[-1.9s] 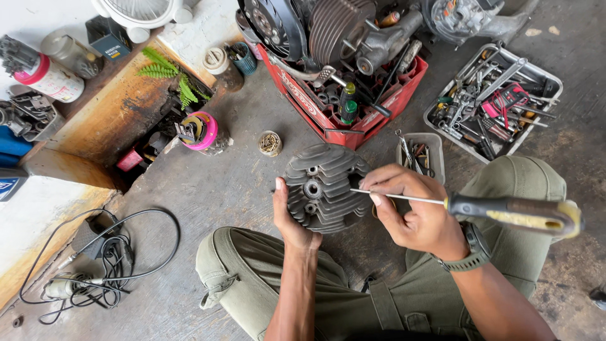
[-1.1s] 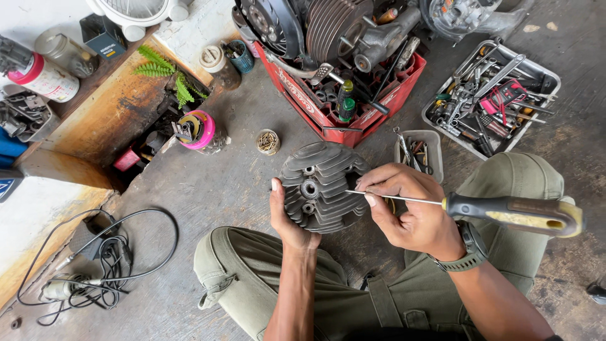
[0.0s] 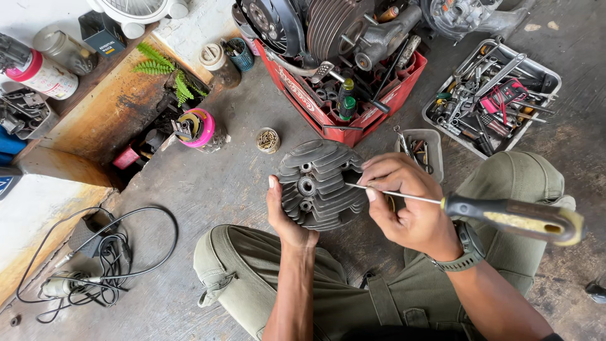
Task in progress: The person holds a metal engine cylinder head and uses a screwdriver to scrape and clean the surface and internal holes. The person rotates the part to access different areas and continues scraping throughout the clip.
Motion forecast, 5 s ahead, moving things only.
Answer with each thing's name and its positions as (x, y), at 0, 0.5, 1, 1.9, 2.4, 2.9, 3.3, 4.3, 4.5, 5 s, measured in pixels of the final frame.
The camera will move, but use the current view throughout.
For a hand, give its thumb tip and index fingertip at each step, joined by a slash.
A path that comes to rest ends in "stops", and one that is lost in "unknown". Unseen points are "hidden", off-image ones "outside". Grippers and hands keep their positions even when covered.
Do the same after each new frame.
finned metal cylinder head: (320, 185) (324, 186) (321, 185) (318, 184) (324, 189) (322, 187) (326, 187) (331, 190) stops
black and yellow screwdriver: (462, 207) (457, 206) (449, 209) (450, 198) (504, 170) (505, 197) (510, 202) (499, 205) (500, 199) (496, 218)
left hand: (269, 175)/(297, 161) (277, 170)/(307, 160) (276, 171)/(307, 159) (272, 176)/(299, 167) (285, 190)/(310, 177) (285, 188)/(309, 177) (290, 189)/(313, 173) (293, 194)/(311, 195) (290, 192)/(317, 191) (289, 189)/(315, 184)
right hand: (371, 184)/(373, 189) (365, 189)/(370, 195) (362, 187)/(369, 192) (373, 177)/(374, 179) (418, 157)/(426, 156) (407, 186)/(410, 181) (409, 190)/(414, 184) (398, 181)/(408, 179) (398, 181)/(409, 175) (395, 190)/(407, 187)

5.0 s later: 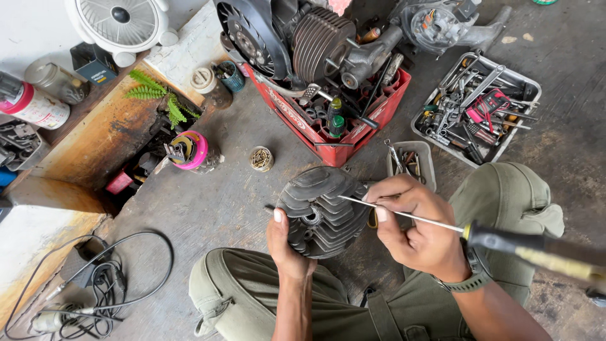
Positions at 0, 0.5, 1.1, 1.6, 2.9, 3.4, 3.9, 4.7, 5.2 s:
black and yellow screwdriver: (479, 236) (464, 233) (451, 210) (453, 219) (450, 229) (465, 212) (480, 221) (445, 229) (459, 209)
left hand: (280, 213)/(305, 206) (279, 205)/(305, 204) (279, 205)/(306, 204) (277, 211)/(302, 208) (277, 203)/(307, 194) (275, 205)/(304, 187) (278, 200)/(307, 186) (296, 205)/(320, 204) (279, 208)/(306, 202)
right hand: (381, 211)/(393, 208) (371, 201)/(374, 207) (370, 188)/(372, 193) (374, 191)/(374, 196) (371, 200)/(367, 203) (381, 189)/(383, 194) (390, 188)/(392, 195) (362, 199)/(364, 204) (368, 194)/(368, 195)

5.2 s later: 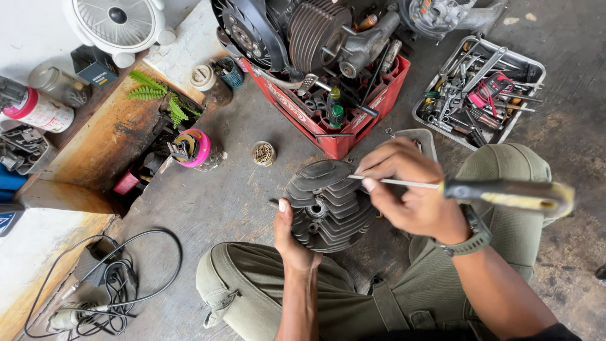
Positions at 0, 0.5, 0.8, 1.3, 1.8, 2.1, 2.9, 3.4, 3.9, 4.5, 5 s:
finned metal cylinder head: (329, 206) (334, 208) (332, 208) (340, 210) (344, 210) (341, 209) (342, 207) (341, 207) (330, 206) (332, 207) (334, 203)
black and yellow screwdriver: (458, 189) (484, 157) (496, 147) (461, 165) (456, 157) (472, 163) (470, 167) (457, 176) (509, 201) (479, 229) (477, 235)
left hand: (281, 198)/(308, 192) (279, 203)/(304, 185) (276, 205)/(300, 187) (286, 205)/(309, 190) (290, 205)/(314, 191) (286, 202)/(313, 187) (295, 205)/(314, 201) (300, 207)/(318, 206) (300, 229)/(309, 219) (314, 236)/(317, 213) (316, 235)/(317, 214)
right hand: (367, 179)/(367, 181) (394, 173)/(386, 172) (408, 166)/(403, 165) (377, 176)/(371, 173) (373, 173)/(367, 171) (386, 171)/(382, 171) (377, 170)/(375, 169) (365, 177)/(365, 178) (406, 191)/(404, 182) (379, 202)/(372, 197) (378, 200)/(374, 196)

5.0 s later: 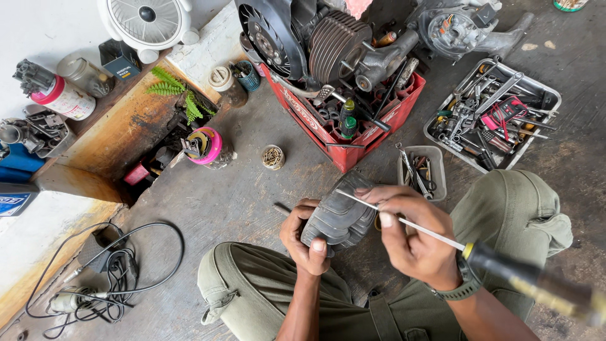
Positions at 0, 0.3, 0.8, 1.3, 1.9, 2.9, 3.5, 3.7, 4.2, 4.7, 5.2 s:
finned metal cylinder head: (341, 212) (338, 211) (338, 211) (336, 211) (335, 210) (350, 211) (366, 167) (376, 155) (352, 138) (325, 140) (322, 141)
black and yellow screwdriver: (478, 256) (474, 261) (470, 260) (467, 259) (512, 207) (466, 215) (471, 154) (496, 120) (455, 65) (529, 125) (462, 183)
left hand: (321, 241)/(323, 221) (319, 242)/(320, 221) (318, 241)/(321, 221) (320, 241)/(319, 220) (302, 205)/(324, 199) (314, 206)/(336, 192) (302, 142)/(349, 132) (312, 142)/(360, 127) (297, 127)/(358, 105) (275, 139)/(323, 111) (279, 131)/(314, 109)
right hand: (384, 213)/(380, 209) (384, 219)/(377, 213) (379, 221)/(372, 217) (373, 217)/(369, 213) (430, 173)/(426, 171) (421, 169)/(402, 154) (434, 97)/(400, 90) (441, 72)/(405, 66) (395, 23)/(362, 15) (417, 143)/(417, 131) (361, 178)/(363, 174)

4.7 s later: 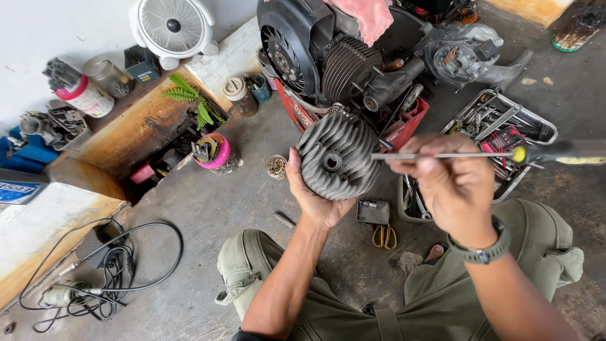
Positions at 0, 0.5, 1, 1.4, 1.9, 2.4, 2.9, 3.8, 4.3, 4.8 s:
finned metal cylinder head: (338, 154) (335, 156) (341, 165) (340, 171) (338, 173) (340, 174) (339, 173) (331, 177) stops
black and yellow screwdriver: (523, 154) (462, 201) (441, 188) (442, 191) (442, 189) (442, 202) (437, 208) (458, 183) (433, 197) (429, 206)
left hand: (293, 151)/(338, 128) (296, 143)/(330, 126) (308, 144)/(346, 135) (305, 134)/(348, 141) (308, 138)/(349, 145) (311, 135)/(350, 146) (310, 136)/(350, 148) (301, 137)/(342, 147) (306, 139)/(341, 150) (299, 138)/(336, 150)
right hand: (424, 163)/(424, 153) (372, 191)/(374, 188) (357, 188)/(362, 188) (356, 190)/(361, 192) (356, 188)/(363, 191) (357, 191)/(362, 195) (357, 194)/(359, 201) (368, 195)/(371, 192) (350, 197)/(354, 201) (342, 200)/(348, 202)

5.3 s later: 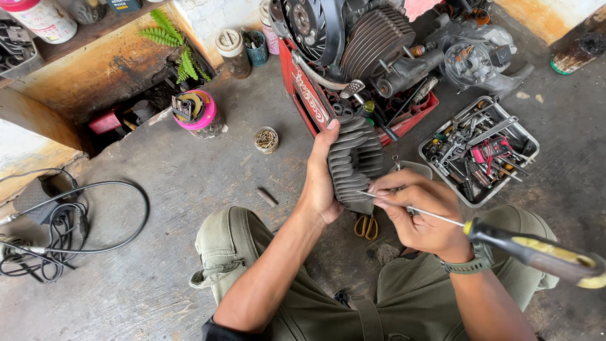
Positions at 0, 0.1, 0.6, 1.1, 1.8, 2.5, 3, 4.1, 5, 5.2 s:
black and yellow screwdriver: (479, 231) (493, 221) (487, 230) (507, 225) (513, 221) (497, 217) (492, 224) (484, 226) (490, 223) (494, 221)
right hand: (376, 197)/(380, 201) (383, 194)/(385, 197) (384, 199)/(384, 204) (389, 200)/(391, 204) (391, 200)/(400, 203) (381, 196)/(392, 201) (377, 194)/(388, 201) (375, 198)/(379, 202) (374, 194)/(385, 201) (377, 196)/(390, 204)

